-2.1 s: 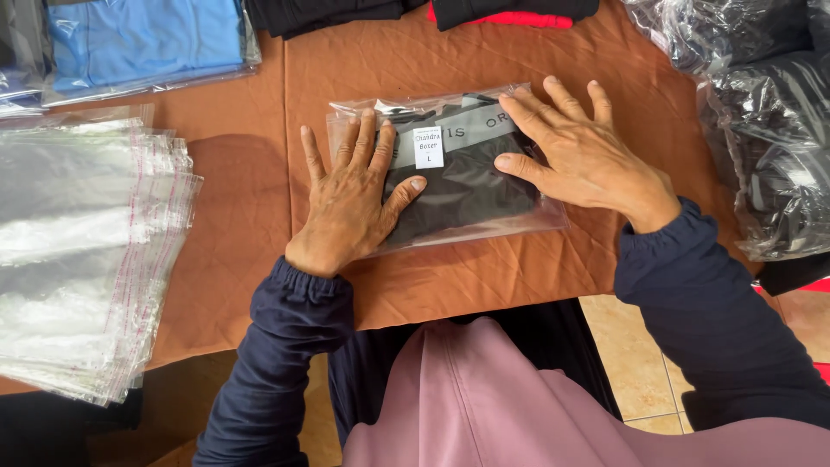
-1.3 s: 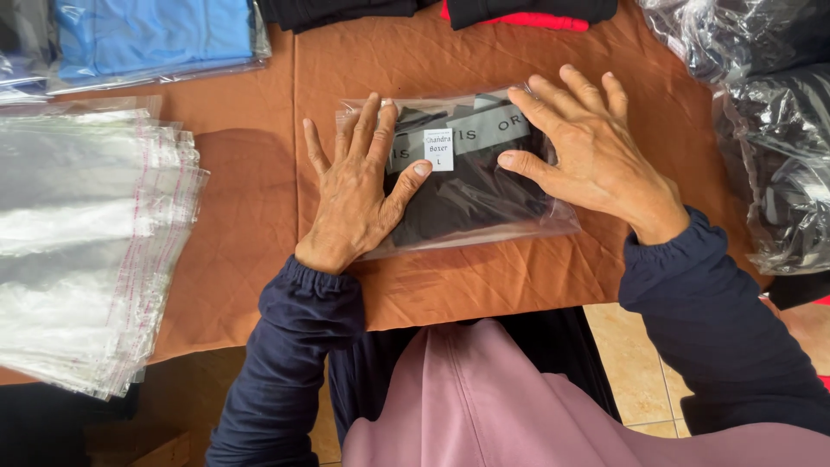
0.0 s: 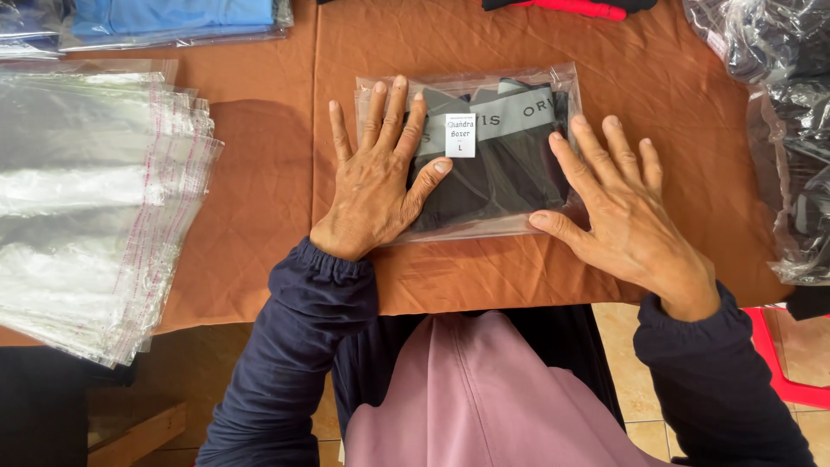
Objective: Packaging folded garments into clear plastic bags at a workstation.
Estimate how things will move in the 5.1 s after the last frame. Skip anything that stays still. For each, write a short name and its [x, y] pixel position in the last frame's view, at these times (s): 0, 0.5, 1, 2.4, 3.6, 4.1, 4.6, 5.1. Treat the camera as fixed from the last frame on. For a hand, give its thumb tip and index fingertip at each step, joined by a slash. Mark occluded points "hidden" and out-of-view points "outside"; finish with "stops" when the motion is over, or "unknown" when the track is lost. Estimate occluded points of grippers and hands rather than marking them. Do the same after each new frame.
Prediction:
left hand: [448, 165]/[423, 96] [450, 166]/[426, 99] [452, 231]/[418, 151] [446, 187]/[416, 117] [416, 139]/[386, 79] [415, 146]/[379, 86] [459, 219]/[428, 138] [459, 217]/[428, 144]
right hand: [539, 223]/[556, 136] [541, 227]/[551, 151] [567, 258]/[576, 184] [550, 151]/[559, 86] [537, 134]/[545, 77] [541, 133]/[549, 77] [552, 224]/[570, 152] [564, 253]/[570, 191]

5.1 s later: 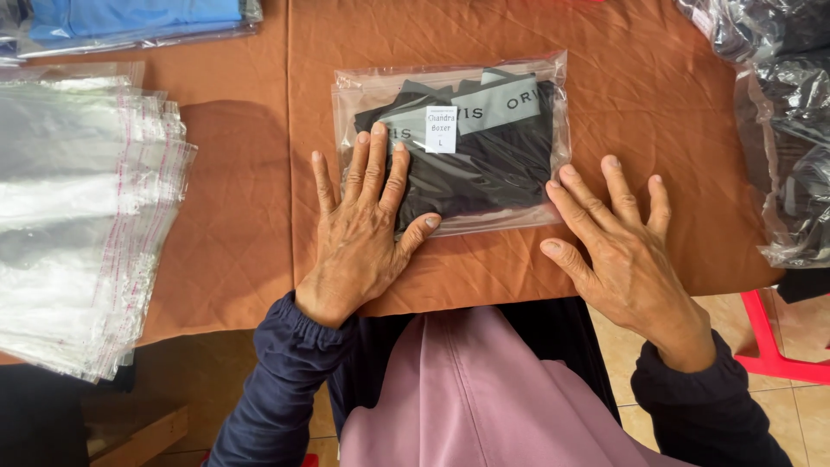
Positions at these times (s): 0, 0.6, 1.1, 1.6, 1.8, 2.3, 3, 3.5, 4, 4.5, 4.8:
left hand: [439, 216]/[404, 142] [452, 233]/[399, 141] [448, 233]/[394, 145] [449, 231]/[409, 148] [446, 228]/[411, 149] [424, 154]/[382, 74] [370, 147]/[312, 93] [354, 155]/[340, 148] [348, 151]/[353, 148] [351, 143]/[356, 143] [334, 154]/[338, 143]
right hand: [548, 249]/[552, 185] [505, 244]/[501, 195] [442, 249]/[431, 213] [523, 257]/[543, 190] [528, 261]/[543, 194] [529, 108]/[536, 58] [561, 114]/[572, 76] [565, 140]/[570, 131] [563, 140]/[565, 141] [580, 115]/[572, 113] [548, 122]/[542, 113]

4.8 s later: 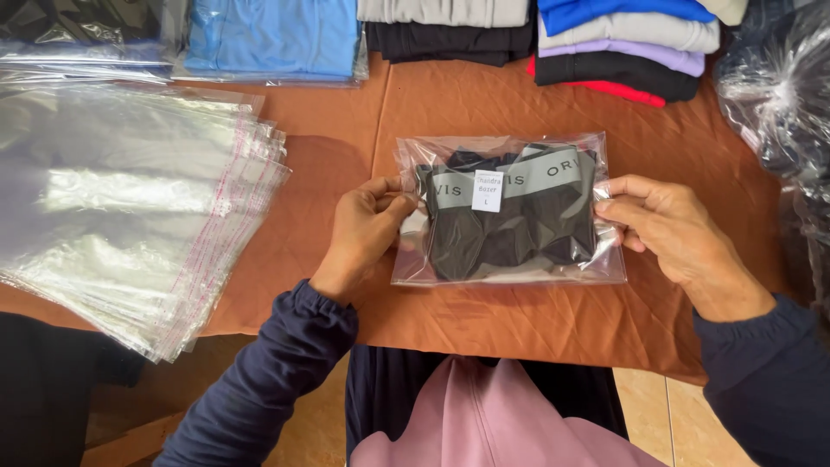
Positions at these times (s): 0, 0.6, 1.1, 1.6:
clear plastic bag of black boxers with grey waistband: [506, 209] [380, 173] [377, 183] [246, 21]
left hand: [412, 202]/[417, 194] [284, 183]/[287, 167] [277, 209]/[284, 190] [130, 46]/[130, 21]
right hand: [597, 207]/[592, 199] [464, 173]/[450, 139] [465, 188]/[441, 156] [357, 38]/outside

